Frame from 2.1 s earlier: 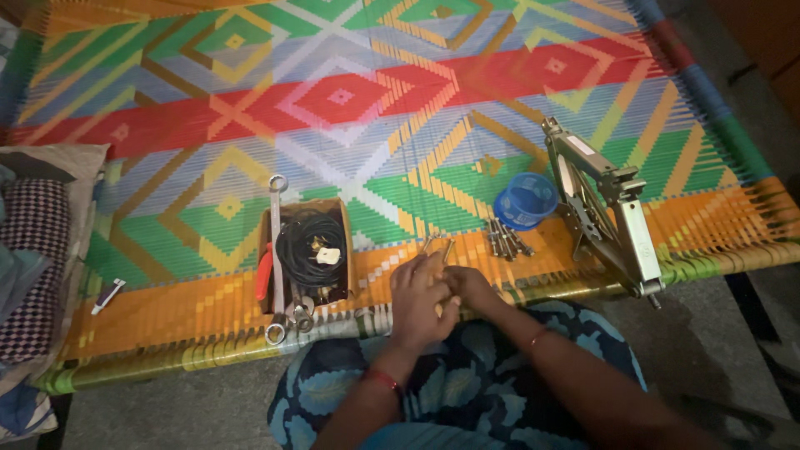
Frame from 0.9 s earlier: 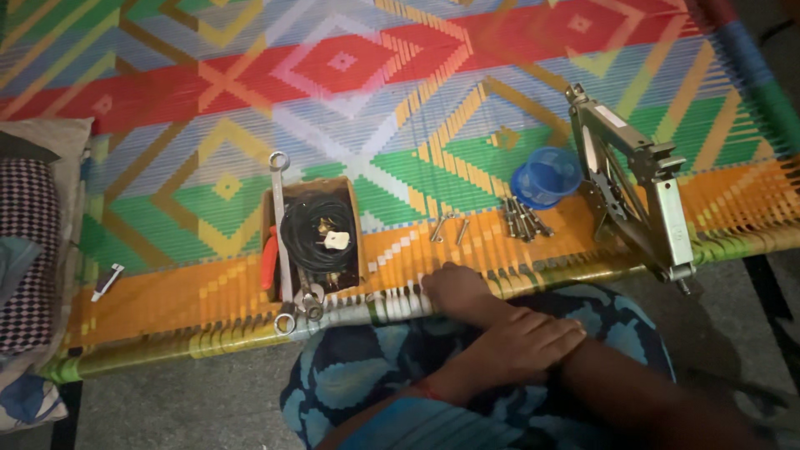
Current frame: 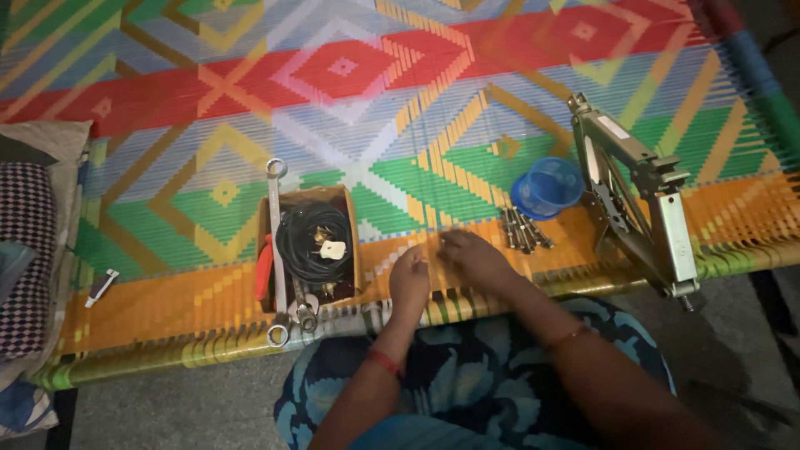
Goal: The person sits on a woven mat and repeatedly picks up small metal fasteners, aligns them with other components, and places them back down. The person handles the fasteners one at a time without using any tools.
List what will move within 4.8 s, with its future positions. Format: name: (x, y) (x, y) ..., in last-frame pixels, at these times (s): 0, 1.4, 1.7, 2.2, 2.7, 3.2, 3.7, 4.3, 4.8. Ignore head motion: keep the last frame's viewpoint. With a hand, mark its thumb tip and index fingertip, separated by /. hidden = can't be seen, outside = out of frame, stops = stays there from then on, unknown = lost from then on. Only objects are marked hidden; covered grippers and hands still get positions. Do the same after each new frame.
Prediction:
small metal bolt: hidden (456, 260) (441, 253) (444, 256) (445, 256) (449, 257) (450, 258) (449, 264) (464, 269)
left hand: (423, 260)/(420, 248) (453, 267)/(453, 260) (442, 259)/(438, 254) (443, 262)/(439, 257) (444, 263)/(439, 259) (446, 264)/(442, 259) (445, 262)/(446, 267) (442, 265)/(449, 275) (456, 271)/(462, 279)
right hand: (455, 271)/(438, 250) (465, 256)/(466, 256) (471, 251)/(467, 248) (464, 256)/(466, 252) (462, 252)/(458, 244) (459, 255)/(453, 247) (458, 257)/(454, 251) (458, 261)/(453, 255) (466, 275)/(467, 264)

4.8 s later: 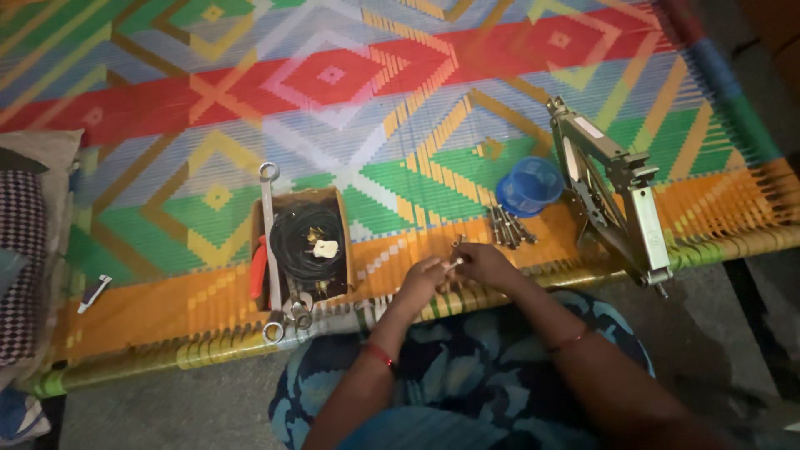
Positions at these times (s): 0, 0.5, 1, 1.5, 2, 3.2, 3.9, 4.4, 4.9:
small metal bolt: (452, 264) (449, 262) (458, 271) (438, 257) stops
left hand: (445, 266)/(451, 274) (443, 261)/(448, 271) (454, 269)/(455, 282) (432, 258)/(438, 270) (433, 260)/(437, 262) stops
right hand: (455, 270)/(456, 260) (461, 261)/(453, 253) (454, 251)/(451, 250) (446, 263)/(441, 248) (443, 259)/(444, 255) (436, 258)/(445, 256) (449, 242)/(440, 244) (441, 255)/(434, 249) (440, 256)/(438, 250)

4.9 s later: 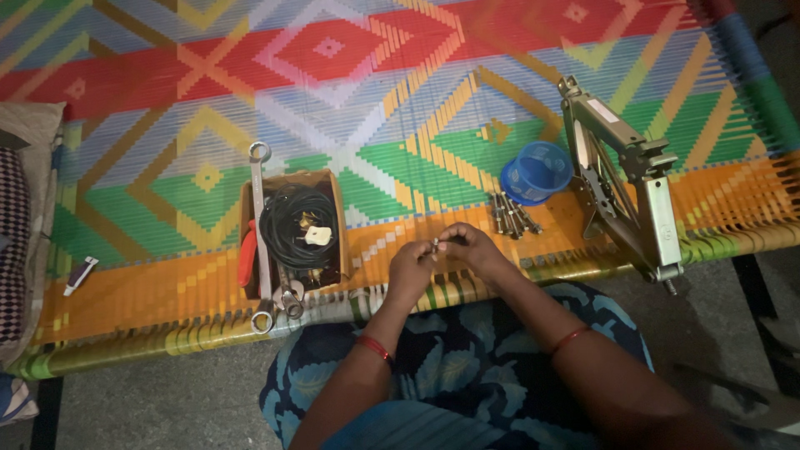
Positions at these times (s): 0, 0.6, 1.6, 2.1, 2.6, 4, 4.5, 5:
small metal bolt: (434, 246) (434, 252) (435, 252) (426, 251) (421, 256) (418, 242) (437, 243) (437, 246)
left hand: (433, 254)/(433, 251) (442, 255)/(432, 255) (435, 256)/(433, 252) (428, 256)/(420, 255) (417, 258)/(418, 254) (422, 246)/(420, 239) (431, 250)/(435, 247) (430, 250)/(435, 250)
right hand: (440, 246)/(439, 239) (438, 253)/(438, 245) (441, 258)/(442, 247) (473, 237)/(461, 229) (472, 242)/(472, 241) (465, 258)/(451, 241) (449, 241)/(444, 233) (447, 244)/(440, 237)

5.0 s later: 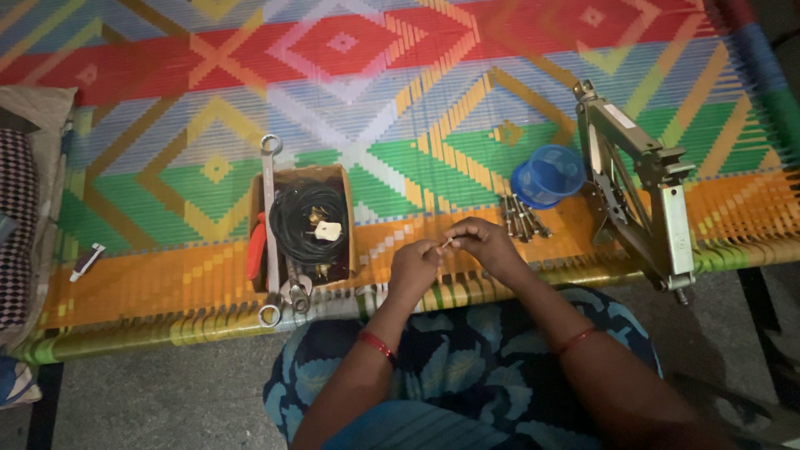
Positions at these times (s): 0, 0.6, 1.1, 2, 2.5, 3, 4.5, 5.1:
left hand: (439, 247)/(443, 248) (442, 252)/(447, 251) (439, 249)/(442, 249) (448, 262)/(446, 255) (442, 253)/(436, 246) (446, 257)/(442, 249) (440, 252)/(437, 246) (440, 255)/(434, 247)

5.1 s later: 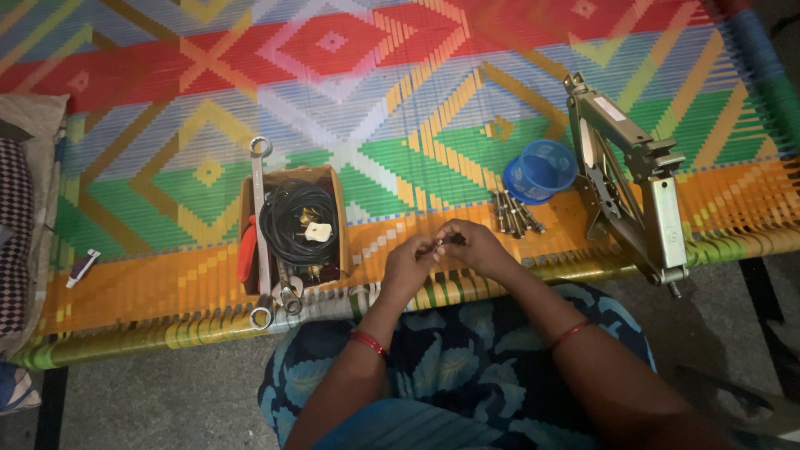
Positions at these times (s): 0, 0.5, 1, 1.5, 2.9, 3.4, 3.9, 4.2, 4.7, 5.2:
small metal bolt: (434, 247) (432, 249) (430, 249) (433, 249) (431, 251) (433, 251) (434, 242) (438, 244) (422, 275) (422, 272)
left hand: (435, 254)/(430, 246) (438, 256)/(430, 251) (438, 254)/(429, 249) (439, 253)/(433, 252) (441, 257)/(431, 252) (431, 248)/(434, 244) (434, 246)/(423, 241) (405, 227)/(417, 236) (422, 233)/(451, 260) (430, 238)/(448, 254)
right hand: (440, 250)/(440, 242) (438, 252)/(439, 245) (437, 252)/(439, 244) (438, 250)/(443, 244) (436, 250)/(442, 245) (439, 237)/(431, 233) (437, 233)/(434, 236) (437, 232)/(428, 239) (431, 272)/(416, 283) (430, 271)/(415, 287)

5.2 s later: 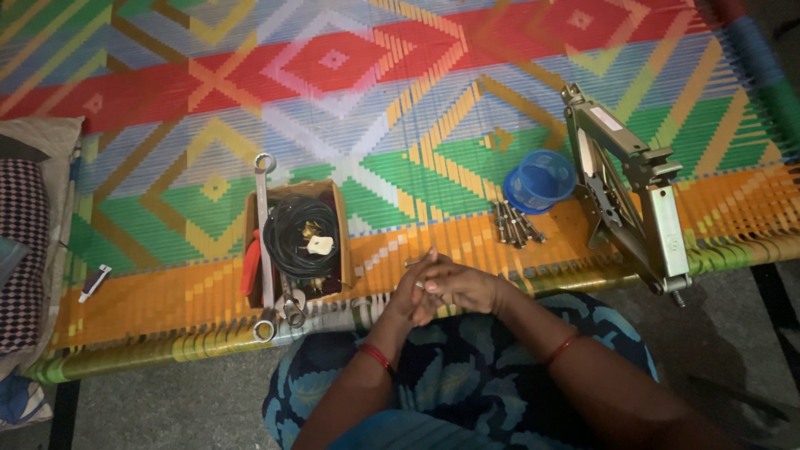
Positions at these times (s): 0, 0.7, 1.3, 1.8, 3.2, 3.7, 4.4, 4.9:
small metal bolt: (421, 285) (434, 255) (422, 269) (420, 274) stops
left hand: (430, 251)/(449, 267) (422, 247)/(438, 254) (418, 244)/(429, 266) (419, 247)/(434, 266) (417, 244)/(433, 264) (418, 244)/(430, 271) (419, 245)/(438, 271) (422, 246)/(435, 260)
right hand: (429, 284)/(415, 300) (437, 254)/(421, 262) (428, 270)/(413, 277) (425, 274)/(414, 281) stops

